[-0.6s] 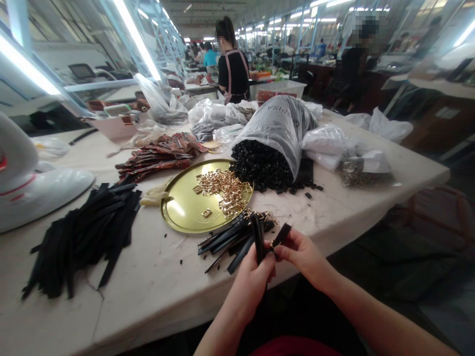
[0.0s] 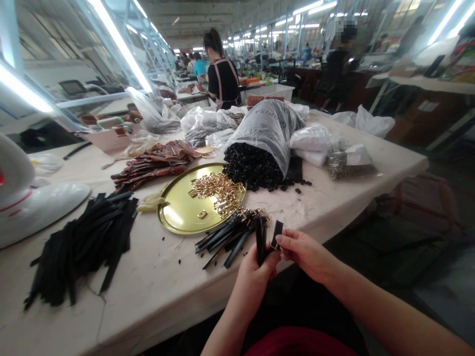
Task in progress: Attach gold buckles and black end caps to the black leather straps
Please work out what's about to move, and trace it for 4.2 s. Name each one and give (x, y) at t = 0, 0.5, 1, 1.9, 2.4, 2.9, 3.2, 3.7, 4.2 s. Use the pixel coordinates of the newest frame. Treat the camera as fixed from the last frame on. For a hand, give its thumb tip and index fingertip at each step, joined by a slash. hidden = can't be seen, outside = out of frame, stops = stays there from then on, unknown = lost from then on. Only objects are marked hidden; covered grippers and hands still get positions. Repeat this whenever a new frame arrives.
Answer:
bunch of black leather straps: (261, 249) (258, 251) (257, 244) (259, 247) (252, 235) (249, 231) (253, 243) (248, 251) (248, 250)
single black leather strap: (276, 237) (274, 237) (273, 234) (277, 240) (268, 229) (264, 219) (268, 234) (265, 238) (265, 241)
gold buckle: (276, 248) (274, 247) (269, 239) (267, 236) (267, 235) (262, 225) hidden hidden hidden
small black end cap: (298, 191) (298, 191) (298, 191) (298, 191) (298, 191) (279, 207) (272, 227) (274, 230) (272, 234)
left hand: (280, 251)/(276, 253) (273, 244)/(275, 255) (273, 244)/(270, 248) (278, 246)/(274, 252) (270, 230)/(268, 237) (263, 221)/(262, 229) (266, 239)/(264, 246) (263, 246)/(261, 252) (262, 247)/(261, 254)
right hand: (277, 241)/(276, 247) (274, 239)/(273, 243) (272, 236)/(272, 239) (278, 241)/(277, 241) (295, 197)/(295, 199) (280, 203)/(279, 211) (274, 229)/(270, 233) (276, 226)/(273, 233) (274, 234)/(265, 231)

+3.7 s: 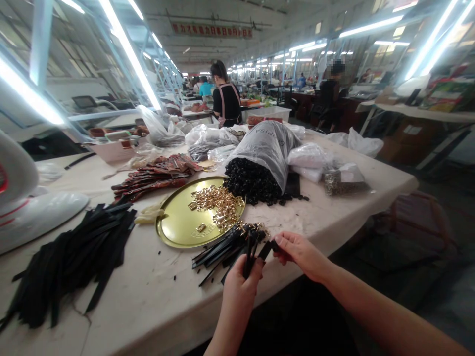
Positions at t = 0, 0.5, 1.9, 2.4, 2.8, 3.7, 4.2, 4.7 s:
bunch of black leather straps: (249, 265) (248, 265) (257, 261) (258, 253) (261, 249) (265, 262) (258, 257) (254, 255)
single black leather strap: (265, 252) (265, 255) (272, 251) (267, 240) hidden hidden (272, 249) (263, 260)
left hand: (263, 260)/(262, 266) (262, 262)/(261, 270) (269, 256)/(268, 264) (265, 249)/(266, 252) (268, 248)/(270, 249) (273, 262)/(272, 263) (269, 257)/(266, 260) (269, 257)/(265, 259)
right hand: (276, 239)/(273, 247) (274, 247)/(265, 245) (280, 241)/(271, 231) (271, 234)/(268, 230) (269, 238)/(261, 239) (274, 254)/(275, 258) (272, 249)/(271, 253) (272, 260)/(269, 258)

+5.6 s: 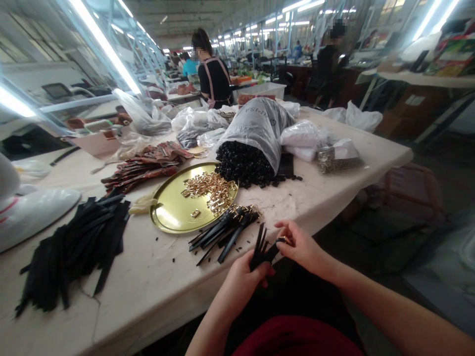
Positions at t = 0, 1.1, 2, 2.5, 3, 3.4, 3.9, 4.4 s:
bunch of black leather straps: (257, 255) (254, 250) (215, 219) (209, 267) (242, 295) (237, 257) (222, 227) (235, 241)
single black leather strap: (272, 252) (267, 249) (227, 247) hidden hidden hidden hidden hidden
left hand: (269, 265)/(272, 257) (264, 256)/(265, 255) (218, 218)/(220, 220) (208, 231)/(220, 231) (249, 270)/(259, 260) (241, 240)/(247, 236) (217, 213)/(222, 210) (225, 223)/(232, 219)
right hand: (277, 245)/(277, 234) (273, 247)/(270, 242) (242, 240)/(234, 232) (232, 242)/(230, 236) (250, 229)/(260, 239) (266, 194)/(271, 197) (234, 244)/(234, 244) (256, 247)/(253, 245)

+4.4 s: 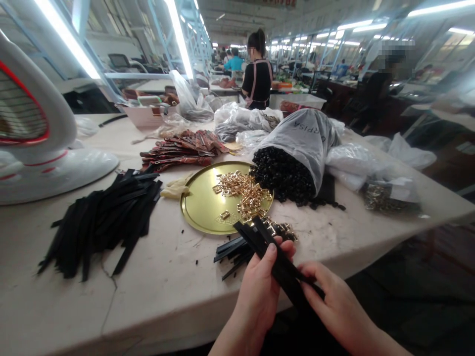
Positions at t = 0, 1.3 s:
bunch of black leather straps: (281, 267) (293, 265)
left hand: (275, 244)/(279, 239) (305, 248)/(303, 247)
right hand: (304, 283)/(299, 278) (340, 210)/(342, 207)

